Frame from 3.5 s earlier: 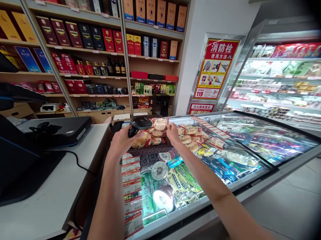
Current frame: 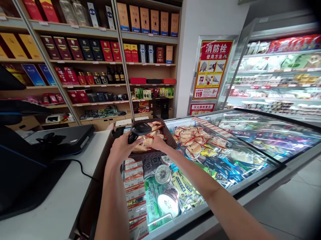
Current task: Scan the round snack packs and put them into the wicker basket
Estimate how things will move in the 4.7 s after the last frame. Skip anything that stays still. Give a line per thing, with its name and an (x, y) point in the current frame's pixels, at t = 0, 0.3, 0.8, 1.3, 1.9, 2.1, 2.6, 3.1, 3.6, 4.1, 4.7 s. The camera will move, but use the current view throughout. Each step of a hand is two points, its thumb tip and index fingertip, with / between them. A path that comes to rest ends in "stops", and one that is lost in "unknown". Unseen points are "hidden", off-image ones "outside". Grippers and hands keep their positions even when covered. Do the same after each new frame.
black handheld barcode scanner: (139, 130) (142, 130) (158, 135) (155, 133) (149, 131) (146, 133) (148, 133) (149, 133) (150, 134) (151, 134) (155, 135)
round snack pack with red trim: (148, 142) (159, 136) (172, 137) (171, 136) (173, 136) (173, 136) (176, 134) (202, 132) (201, 132) (196, 131) (174, 134)
left hand: (143, 139)/(136, 140) (145, 139)/(139, 138) (161, 143)/(155, 138) (158, 142)/(150, 139) (153, 141)/(146, 138) (150, 142)/(142, 139) (151, 143)/(143, 143) (151, 143)/(143, 141) (153, 143)/(145, 140) (154, 144)/(146, 142) (159, 145)/(151, 142)
right hand: (145, 147)/(151, 138) (157, 136)/(161, 135) (172, 139)/(175, 135) (174, 138)/(176, 136) (177, 135)/(177, 136) (177, 135)/(178, 135) (180, 134)/(181, 134) (203, 132)/(206, 133) (203, 134)/(208, 135) (196, 131)/(198, 132) (177, 136)/(179, 137)

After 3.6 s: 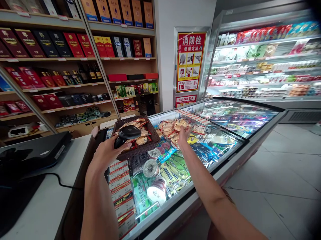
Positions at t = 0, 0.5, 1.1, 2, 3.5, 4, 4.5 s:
black handheld barcode scanner: (128, 134) (129, 134) (133, 134) (134, 135) (110, 135) (120, 132) (140, 133)
round snack pack with red trim: (181, 125) (175, 124) (153, 131) (153, 131) hidden hidden hidden
round snack pack with red trim: hidden hidden hidden hidden (139, 143) (149, 129) (157, 131)
left hand: (131, 143)/(125, 141) (133, 143)/(126, 143) (137, 143)/(130, 142) (138, 145)/(132, 143) (116, 142)/(108, 144) (125, 140)/(119, 140) (143, 141)/(137, 139)
right hand: (182, 126)/(187, 126) (175, 125)/(177, 125) (156, 132)/(159, 132) (155, 132)/(159, 133) (139, 141)/(142, 139) (149, 132)/(153, 131) (158, 133)/(162, 134)

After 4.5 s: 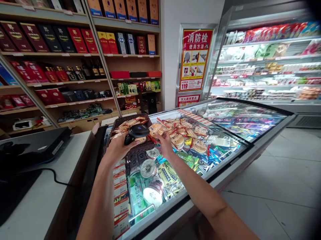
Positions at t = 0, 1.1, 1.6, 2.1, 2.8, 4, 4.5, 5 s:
black handheld barcode scanner: (137, 133) (89, 142) (103, 134) (140, 132) (131, 132) (118, 135) (119, 132) (139, 133)
round snack pack with red trim: hidden (117, 142) (135, 131) (157, 131) (170, 133) hidden hidden hidden
round snack pack with red trim: hidden hidden hidden hidden (142, 140) hidden (152, 127) (160, 129)
left hand: (140, 141)/(134, 139) (95, 146)/(88, 149) (109, 141)/(104, 144) (142, 140)/(136, 138) (134, 140)/(127, 138) (121, 142)/(114, 142) (122, 140)/(116, 140) (142, 142)/(136, 140)
right hand: (157, 132)/(161, 134) (120, 142)/(124, 137) (136, 135)/(140, 134) (157, 135)/(161, 135) (173, 129)/(175, 131) unknown

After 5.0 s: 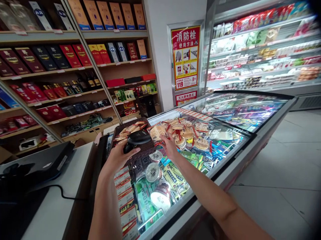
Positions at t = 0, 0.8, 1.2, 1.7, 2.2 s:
black handheld barcode scanner: (138, 139) (139, 138) (131, 138) (114, 143) (123, 138)
round snack pack with red trim: (158, 133) (169, 125) (171, 132) hidden hidden
round snack pack with red trim: hidden hidden hidden (134, 139) (147, 130)
left hand: (141, 148)/(136, 146) (143, 146)/(137, 144) (134, 147)/(129, 147) (119, 150)/(114, 152) (130, 145)/(124, 147)
right hand: (161, 135)/(163, 133) (170, 129)/(173, 132) (173, 128)/(174, 129) unknown

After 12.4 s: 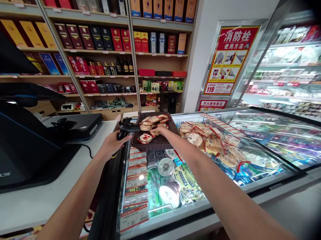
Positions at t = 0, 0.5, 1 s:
black handheld barcode scanner: (128, 128) (143, 126) (192, 123)
round snack pack with red trim: hidden (165, 129) (204, 129)
left hand: (134, 135)/(128, 137) (148, 134)/(140, 136) (201, 133)/(186, 130)

